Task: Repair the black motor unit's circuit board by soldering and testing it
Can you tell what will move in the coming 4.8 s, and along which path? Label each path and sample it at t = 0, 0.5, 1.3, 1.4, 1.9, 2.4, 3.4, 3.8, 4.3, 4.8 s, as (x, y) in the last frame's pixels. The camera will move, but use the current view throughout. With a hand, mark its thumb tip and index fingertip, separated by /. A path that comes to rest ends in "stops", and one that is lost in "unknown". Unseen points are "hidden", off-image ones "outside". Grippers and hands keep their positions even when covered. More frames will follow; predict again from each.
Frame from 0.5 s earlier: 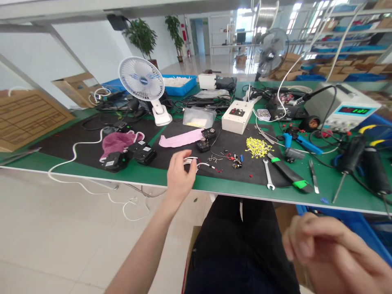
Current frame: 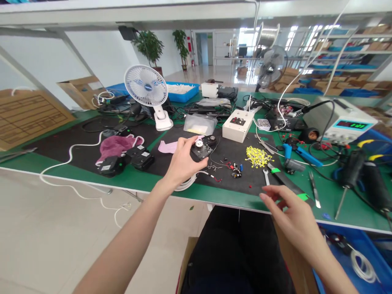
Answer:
open black motor housing with gear: (200, 150) (214, 213) (215, 215) (215, 215) (217, 215) (238, 232) (246, 248) (247, 250) (244, 245) (238, 207)
small circuit board with blue capacitor: (235, 170) (236, 171) (244, 173) (244, 173) (245, 169) (246, 233) (252, 242) (251, 242) (249, 239) (243, 203)
left hand: (206, 159)/(200, 138) (225, 225)/(211, 202) (226, 224)/(212, 209) (226, 223)/(212, 209) (230, 225)/(214, 206) (249, 255)/(225, 209) (267, 290)/(237, 222) outside/(239, 225) (260, 276)/(240, 222) (243, 214)/(234, 192)
right hand: (263, 195)/(263, 190) (240, 177)/(237, 172) (255, 179)/(252, 176) (258, 179)/(254, 175) (251, 170)/(252, 167) (260, 248)/(258, 234) (267, 244)/(261, 232) (265, 244)/(258, 232) (261, 243)/(256, 229) (304, 204)/(303, 195)

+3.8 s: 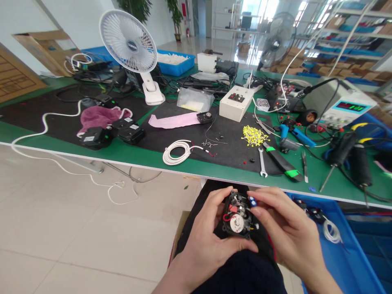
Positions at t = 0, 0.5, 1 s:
open black motor housing with gear: (237, 216) (235, 211) (231, 179)
small circuit board with blue capacitor: (241, 207) (240, 204) (236, 174)
left hand: (256, 252)/(231, 193) (247, 235)/(232, 191) (235, 186)/(227, 166)
right hand: (255, 209)/(250, 198) (251, 207)/(248, 195) (294, 177)/(295, 169)

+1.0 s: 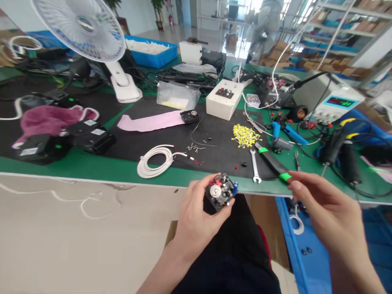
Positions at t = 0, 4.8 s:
open black motor housing with gear: (220, 193) (227, 176)
small circuit board with blue capacitor: (226, 189) (231, 173)
black electric screwdriver: (350, 163) (219, 132)
left hand: (226, 201)/(216, 177) (230, 182)/(228, 163)
right hand: (292, 187)/(291, 176) (265, 123)/(300, 145)

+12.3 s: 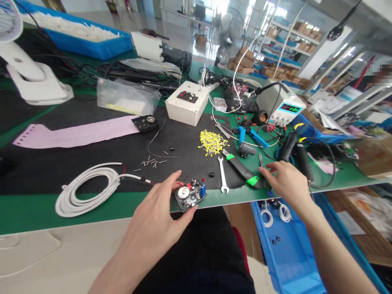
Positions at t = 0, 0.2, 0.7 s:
open black motor housing with gear: (190, 194) (185, 196) (176, 194)
small circuit board with blue capacitor: (196, 191) (181, 189) hidden
left hand: (191, 204)/(179, 173) (187, 205)/(172, 179) (161, 196)/(178, 188)
right hand: (263, 168)/(269, 170) (264, 166)/(268, 168) (240, 248)/(235, 237)

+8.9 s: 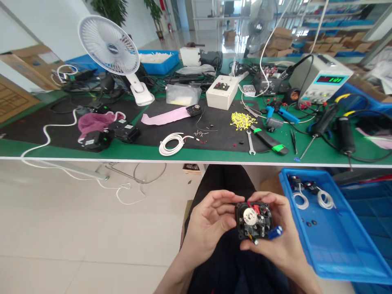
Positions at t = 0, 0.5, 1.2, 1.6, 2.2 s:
open black motor housing with gear: (254, 220) (262, 201) (265, 201) (257, 140) hidden
small circuit board with blue capacitor: (260, 224) (269, 201) (271, 196) (261, 138) hidden
coiled white cable: (171, 145) (171, 145) (203, 211) (211, 217) (218, 204)
left hand: (238, 224)/(233, 198) (195, 145)/(197, 137) (207, 186)/(212, 181) (209, 188)/(212, 187) (211, 190)/(217, 184)
right hand: (241, 243)/(265, 201) (259, 204)/(254, 199) (265, 196)/(256, 190) (254, 144)/(265, 135) (233, 143)/(233, 146)

